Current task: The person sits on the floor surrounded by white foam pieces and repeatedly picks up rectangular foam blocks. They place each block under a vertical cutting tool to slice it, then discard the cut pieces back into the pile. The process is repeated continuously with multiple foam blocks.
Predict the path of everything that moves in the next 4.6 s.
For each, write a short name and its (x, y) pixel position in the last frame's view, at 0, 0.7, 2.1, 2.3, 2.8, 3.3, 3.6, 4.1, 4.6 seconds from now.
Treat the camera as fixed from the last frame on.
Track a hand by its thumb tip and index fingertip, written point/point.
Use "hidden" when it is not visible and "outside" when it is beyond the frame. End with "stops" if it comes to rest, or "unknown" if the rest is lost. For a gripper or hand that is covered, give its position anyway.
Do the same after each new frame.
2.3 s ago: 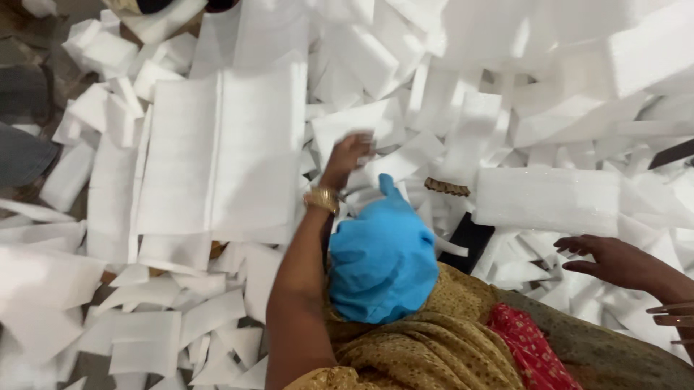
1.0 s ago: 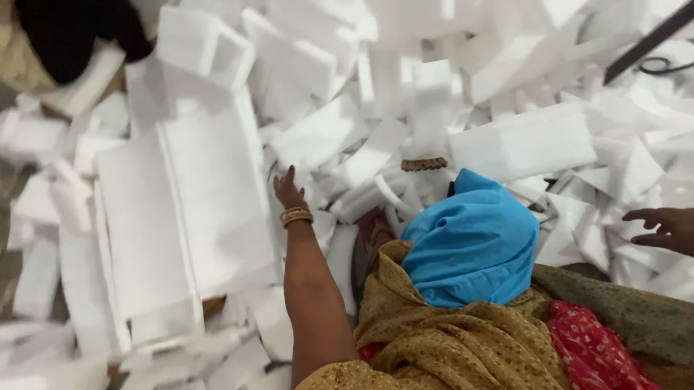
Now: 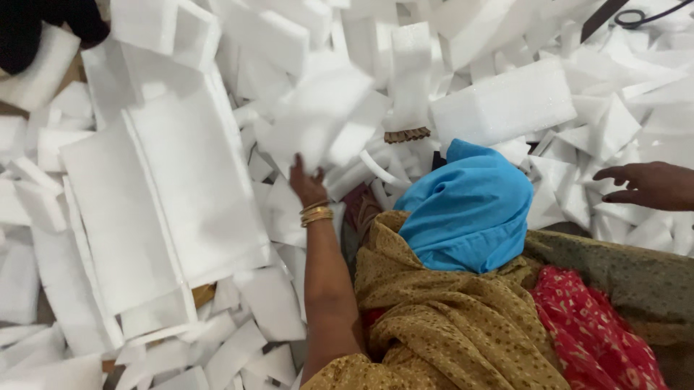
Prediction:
white rectangular foam sheet: (312, 114) (354, 121) (562, 172) (513, 102) (580, 119) (562, 130) (531, 152) (513, 176) (515, 181)
curved white foam sheet: (358, 128) hidden (630, 147) (655, 144) (650, 164) (646, 183) (643, 194) outside outside
left hand: (297, 156)/(298, 157) (324, 150)/(319, 156) (582, 140)/(594, 97) (512, 78)/(496, 56) (560, 92)/(551, 61) (559, 107)/(536, 76) (533, 72)/(531, 60) (538, 95)/(531, 89) (549, 99)/(549, 89)
right hand: (604, 200)/(599, 178) (599, 210)/(594, 185) outside outside (653, 169)/outside (623, 181)/(681, 99) outside outside (584, 308)/(592, 294)

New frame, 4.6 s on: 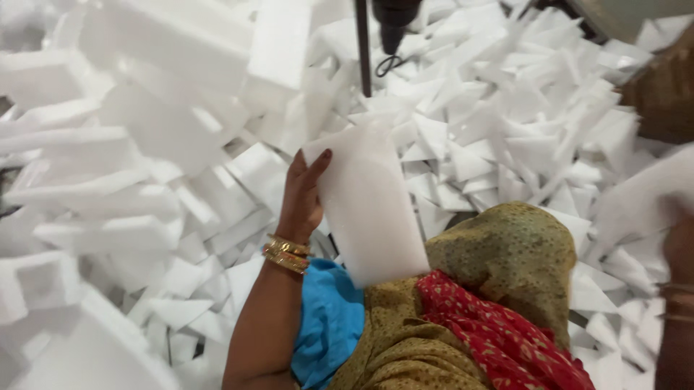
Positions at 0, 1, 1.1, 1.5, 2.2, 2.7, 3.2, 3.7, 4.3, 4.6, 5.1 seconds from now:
white rectangular foam sheet: (369, 206) (374, 206) (377, 209) (376, 203) (404, 197) (386, 185) (363, 227) (372, 199) (388, 198) (389, 194) (394, 187)
curved white foam sheet: (645, 200) (587, 276) (573, 285) (561, 284) (596, 256) (533, 126) (418, 217) (423, 194) (423, 185) (426, 182) (432, 175)
left hand: (328, 153)/(329, 142) (340, 154)/(339, 142) (343, 158)/(341, 143) (349, 149)/(349, 137) (380, 153)/(380, 142) (319, 125)/(334, 121) (362, 140)/(388, 128) (343, 139)/(380, 123) (380, 146)/(363, 103) (384, 145)/(366, 100) (390, 139)/(373, 95)
right hand: (495, 256)/(495, 240) (583, 295)/(585, 276) (570, 300)/(576, 278) (550, 301)/(555, 272) (612, 285)/(600, 245) (572, 69)/(563, 55) (402, 138)/(394, 128) (420, 122)/(418, 113) (435, 115)/(430, 107) (441, 112)/(435, 104) (447, 106)/(440, 101)

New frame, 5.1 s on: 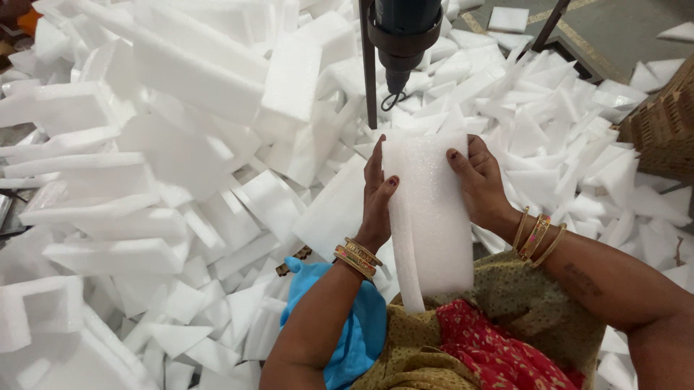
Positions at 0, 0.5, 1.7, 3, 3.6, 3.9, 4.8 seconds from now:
white rectangular foam sheet: (401, 225) (406, 215) (409, 218) (335, 222) (380, 252) (430, 258) (436, 258)
curved white foam sheet: (438, 214) (439, 208) (441, 208) (352, 218) (414, 243) (466, 241) (467, 253)
left hand: (398, 180)/(382, 138) (395, 163)/(389, 140) (394, 161)/(384, 134) (262, 185)/(216, 161) (378, 223)/(378, 205) (413, 223)/(407, 195) (421, 218)/(414, 197)
right hand: (452, 151)/(445, 145) (444, 138)/(436, 133) (438, 132)/(444, 139) (402, 234)/(394, 205) (429, 201)/(411, 175) (473, 163)/(426, 164) (456, 146)/(436, 159)

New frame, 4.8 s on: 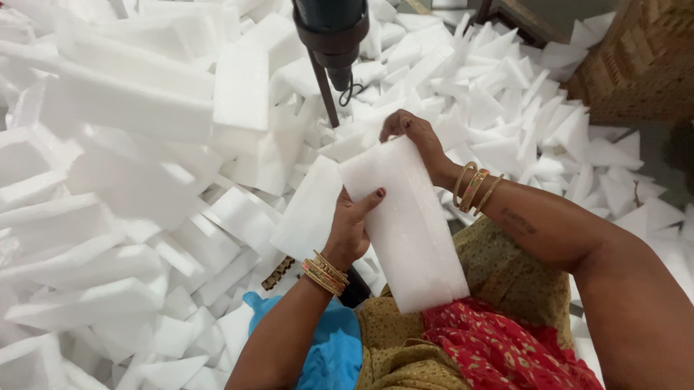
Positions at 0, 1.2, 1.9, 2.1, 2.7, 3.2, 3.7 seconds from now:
white rectangular foam sheet: (401, 227) (398, 213) (368, 186) (344, 161) (365, 198) (322, 217) (368, 201)
curved white foam sheet: (428, 217) (416, 208) (393, 171) (376, 151) (385, 186) (338, 214) (376, 196)
left hand: (381, 192)/(373, 173) (379, 182)/(371, 163) (339, 147)/(340, 138) (317, 119)/(318, 112) (337, 161)/(325, 150) (319, 187)/(305, 156) (260, 198)/(232, 206)
right hand: (401, 118)/(387, 134) (395, 140)/(383, 134) (363, 105)/(352, 118) (344, 76)/(329, 82) (346, 121)/(326, 124) (336, 157)/(323, 138) (397, 199)/(404, 177)

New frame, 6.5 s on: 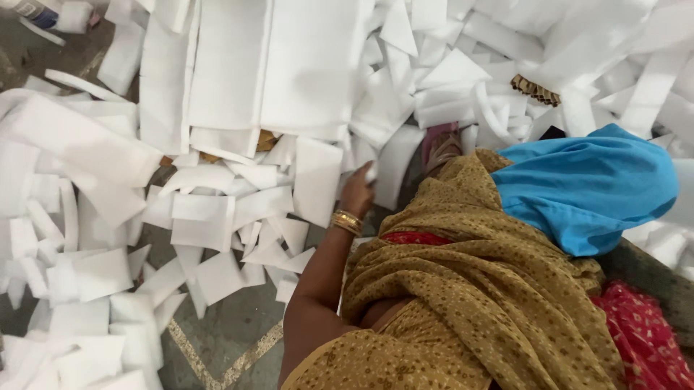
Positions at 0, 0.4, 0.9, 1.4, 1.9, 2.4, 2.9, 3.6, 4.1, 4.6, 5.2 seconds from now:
white rectangular foam sheet: hidden hidden hidden outside outside outside outside outside (688, 249) (693, 222) outside
curved white foam sheet: hidden hidden hidden outside outside outside outside outside (693, 254) outside outside
white rectangular foam sheet: (317, 181) (317, 181) (357, 183) outside outside outside outside outside outside outside outside
left hand: (373, 188)/(375, 165) (320, 169)/(281, 156) (357, 164)/(344, 154) (519, 8)/outside outside outside (684, 103)/outside outside outside outside/(664, 198) outside/(662, 156)

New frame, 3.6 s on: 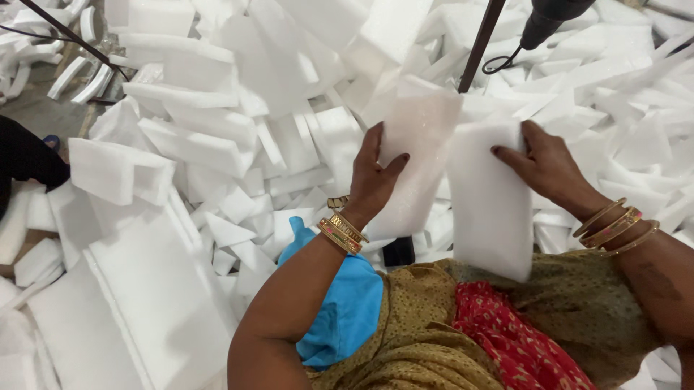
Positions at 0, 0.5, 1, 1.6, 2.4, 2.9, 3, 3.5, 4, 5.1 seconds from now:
white rectangular foam sheet: (491, 200) (479, 207) (456, 197) (449, 190) (488, 199) (480, 213) (485, 210) (498, 203) (522, 231) (515, 249)
curved white foam sheet: (499, 200) (484, 207) (455, 187) (448, 185) (488, 199) (480, 213) (485, 210) (498, 203) (497, 234) (507, 253)
white rectangular foam sheet: (412, 160) (437, 167) (406, 174) (391, 166) (414, 179) (411, 174) (414, 173) (433, 184) (442, 214) (469, 249)
left hand: (407, 159)/(389, 121) (375, 141)/(420, 170) (405, 164)/(428, 200) (399, 161)/(411, 169) (392, 187)/(383, 166) (388, 158)/(369, 131) (388, 156)/(375, 135) (395, 155)/(397, 138) (385, 181)/(378, 162) (439, 192)/(437, 181)
right hand: (496, 151)/(520, 151) (478, 169)/(489, 142) (477, 200)/(471, 166) (467, 214)/(463, 177) (484, 160)/(506, 134) (479, 201)/(488, 156) (480, 204)/(493, 147) (502, 221)/(499, 140) (518, 175)/(506, 140) (509, 186)/(486, 152)

